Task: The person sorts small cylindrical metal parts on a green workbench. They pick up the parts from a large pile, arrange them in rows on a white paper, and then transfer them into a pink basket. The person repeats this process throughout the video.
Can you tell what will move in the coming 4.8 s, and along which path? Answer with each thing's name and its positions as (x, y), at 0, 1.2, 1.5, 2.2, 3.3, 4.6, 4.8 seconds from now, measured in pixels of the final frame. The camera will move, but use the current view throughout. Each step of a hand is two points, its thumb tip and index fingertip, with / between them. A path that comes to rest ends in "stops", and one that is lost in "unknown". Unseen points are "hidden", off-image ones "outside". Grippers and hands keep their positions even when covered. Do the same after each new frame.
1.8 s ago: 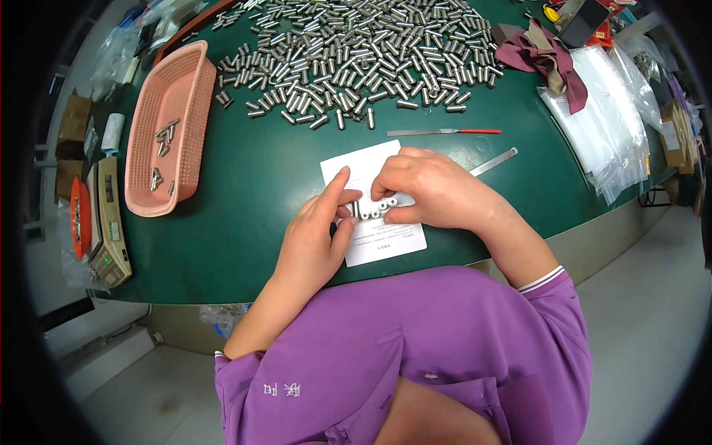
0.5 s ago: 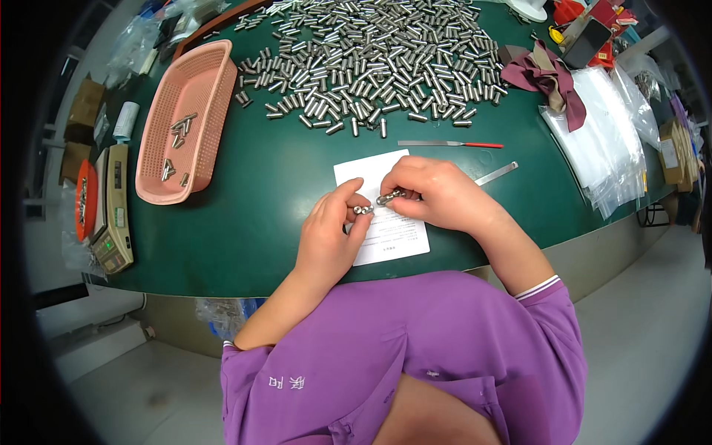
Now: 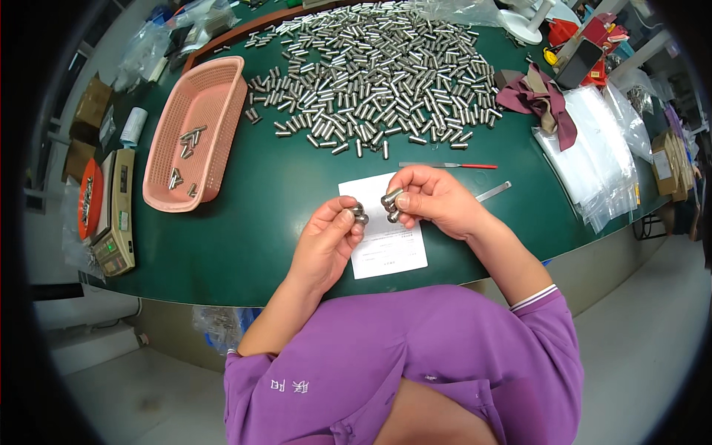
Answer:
pink plastic basket: (195, 133) (195, 133) (195, 133) (212, 126) (53, 144) (154, 109) (224, 142)
bunch of small metal cylinders: (376, 208) (304, 191) (180, 181) (217, 191) hidden hidden hidden
left hand: (348, 214)/(355, 202) (287, 181)/(296, 181) (167, 161)/(176, 154) (186, 199)/(187, 190) (158, 180)/(153, 178) (154, 185)/(146, 180) (156, 186)/(148, 180)
right hand: (395, 200)/(387, 197) (404, 198)/(395, 188) (405, 182)/(398, 172) (348, 118)/(345, 87) unknown

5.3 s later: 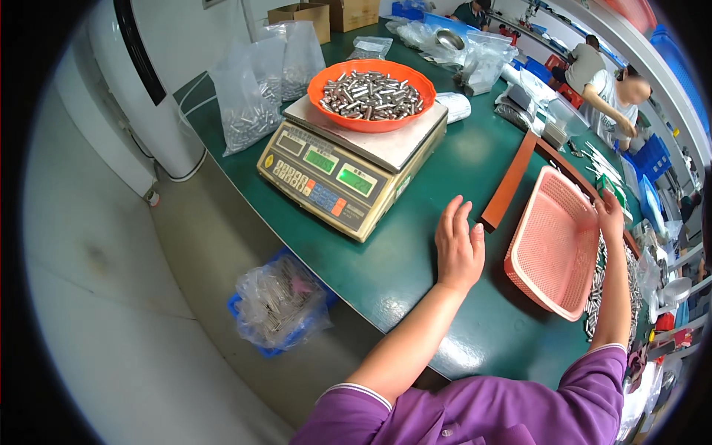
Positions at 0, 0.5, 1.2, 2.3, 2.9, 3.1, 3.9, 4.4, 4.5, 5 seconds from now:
bunch of small metal cylinders: hidden hidden hidden (598, 308) (579, 373) (576, 371) (571, 372) (571, 377) stops
left hand: (480, 225)/(468, 204) (453, 212)/(449, 193) (550, 326)/(565, 314) (574, 333)/(577, 327) (573, 338)/(578, 336) (570, 338)/(576, 336) (562, 375)/(575, 365) (558, 370)/(578, 361) (554, 351)/(573, 340) (554, 378)/(568, 365)
right hand: (597, 203)/(604, 191) (654, 336)/(665, 326) (618, 357)/(622, 345) (597, 314)/(599, 307) (575, 383)/(577, 370) (572, 382)/(577, 367) (572, 381)/(577, 368) (576, 382)/(579, 370) (574, 386)/(578, 373) (565, 389)/(571, 377)

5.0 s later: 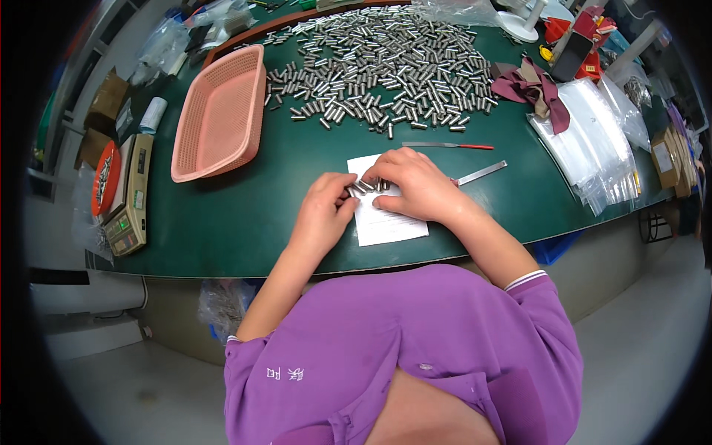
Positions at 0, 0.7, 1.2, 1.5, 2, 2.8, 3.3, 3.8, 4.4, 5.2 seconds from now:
bunch of small metal cylinders: (368, 187) (380, 190) (382, 189) (383, 189) (385, 190) (384, 191) (383, 188) (383, 188) (379, 192) (375, 197)
left hand: (352, 200)/(351, 176) (369, 200)/(364, 159) (334, 210)/(323, 172) (306, 216)/(300, 189) (310, 219)/(308, 200) (215, 231)/(219, 226) (262, 224)/(256, 213) (363, 215)/(358, 179) (372, 210)/(371, 187) (372, 212)/(369, 190)
right hand: (384, 201)/(372, 183) (387, 201)/(378, 184) (384, 202)/(375, 184) (385, 201)/(377, 183) (388, 201)/(379, 183) (386, 206)/(374, 183) (411, 183)/(397, 156) (412, 193)/(397, 171) (407, 188)/(398, 177) (406, 192)/(407, 182)

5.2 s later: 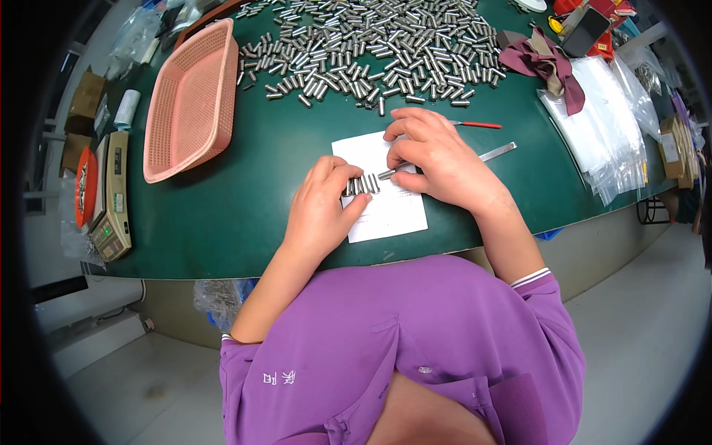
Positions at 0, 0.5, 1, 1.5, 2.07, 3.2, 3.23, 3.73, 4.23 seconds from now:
metal strip with cloth-wrapped end: (485, 157) (485, 157) (485, 157) (485, 157) (485, 157) (479, 153) (487, 148) (417, 147) (452, 134)
bunch of small metal cylinders: (363, 185) (370, 183) (369, 184) (372, 182) (369, 181) (375, 193) (374, 194) (376, 199) (377, 189)
left hand: (361, 199)/(357, 175) (328, 191)/(351, 169) (358, 200)/(368, 161) (349, 203)/(343, 155) (322, 188)/(358, 167) (349, 196)/(380, 181) (350, 199)/(379, 182) (368, 221)/(374, 182) (370, 211)/(375, 179)
right hand: (399, 177)/(400, 166) (413, 157)/(407, 153) (408, 176)/(393, 175) (417, 133)/(420, 118) (472, 180)/(464, 167) (472, 161)/(466, 138) (480, 157)/(479, 130) (407, 161)/(415, 116) (435, 113)/(418, 121)

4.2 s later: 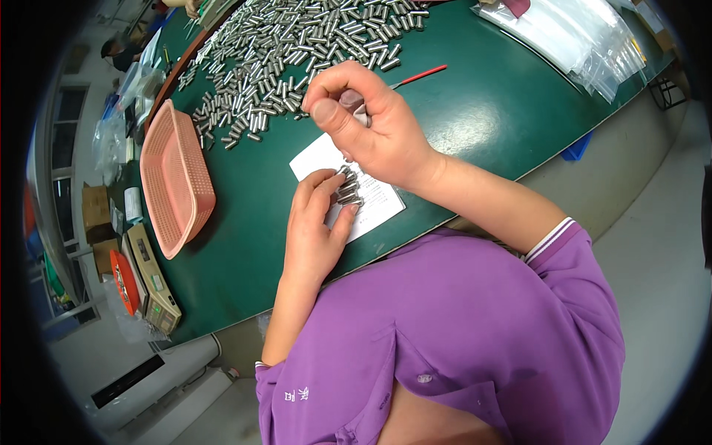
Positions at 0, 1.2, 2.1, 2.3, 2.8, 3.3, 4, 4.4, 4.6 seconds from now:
orange plastic bowl: (125, 281) (125, 281) (125, 281) (125, 281) (128, 273) (138, 269) (159, 193) (151, 188) (154, 176)
metal strip with cloth-wrapped end: (353, 111) hidden hidden hidden hidden hidden (422, 112) stops
left hand: (352, 210)/(341, 179) (365, 206)/(334, 168) (199, 288)/(192, 285) (158, 316)/(158, 309) (134, 296)/(138, 288) (142, 300)/(148, 291) (130, 226)/(143, 230) (112, 187)/(114, 189) (108, 167)/(109, 166)
right hand: (312, 106)/(318, 117) (360, 152)/(378, 146) (129, 266)/(135, 252) (119, 252)/(131, 251) (128, 247)/(134, 252) (145, 241)/(152, 249) (183, 177)/(184, 188) (183, 180)/(174, 194) (176, 180)/(170, 190)

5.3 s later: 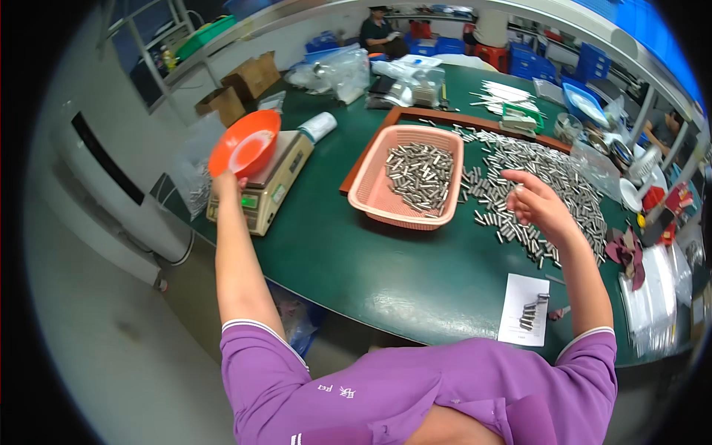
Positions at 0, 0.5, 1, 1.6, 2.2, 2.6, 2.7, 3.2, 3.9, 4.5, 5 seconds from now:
red-handled metal file: (558, 280) (558, 280) (558, 280) (558, 280) (558, 280) (558, 280) (558, 280) (558, 280) (573, 273) (557, 291) (563, 289)
metal strip with cloth-wrapped end: (565, 310) (565, 310) (565, 310) (565, 310) (556, 313) (603, 287) (599, 287) (568, 313) stops
bunch of small metal cylinders: (527, 317) (527, 317) (527, 317) (527, 317) (517, 316) (506, 318) stops
small metal cylinder: hidden hidden hidden hidden hidden hidden hidden (520, 303) (513, 293) (515, 286) (516, 286)
left hand: (222, 169)/(227, 172) (223, 165)/(236, 176) (422, 313)/(429, 295) (217, 314)/(200, 312) (503, 328)/(518, 306) (502, 331)/(518, 309) (502, 331)/(518, 309) (515, 304)/(516, 298) (512, 294)/(509, 290) (516, 287)/(517, 281) (516, 287)/(517, 281)
right hand: (514, 188)/(501, 176) (605, 281)/(604, 262) (614, 323)/(619, 313) (606, 331)/(610, 320) (559, 323)/(558, 312) (597, 291)/(607, 278) (596, 288)/(605, 272) (558, 321)/(555, 310) (567, 276)/(569, 273) (545, 288)/(547, 285) (551, 289)/(555, 282)

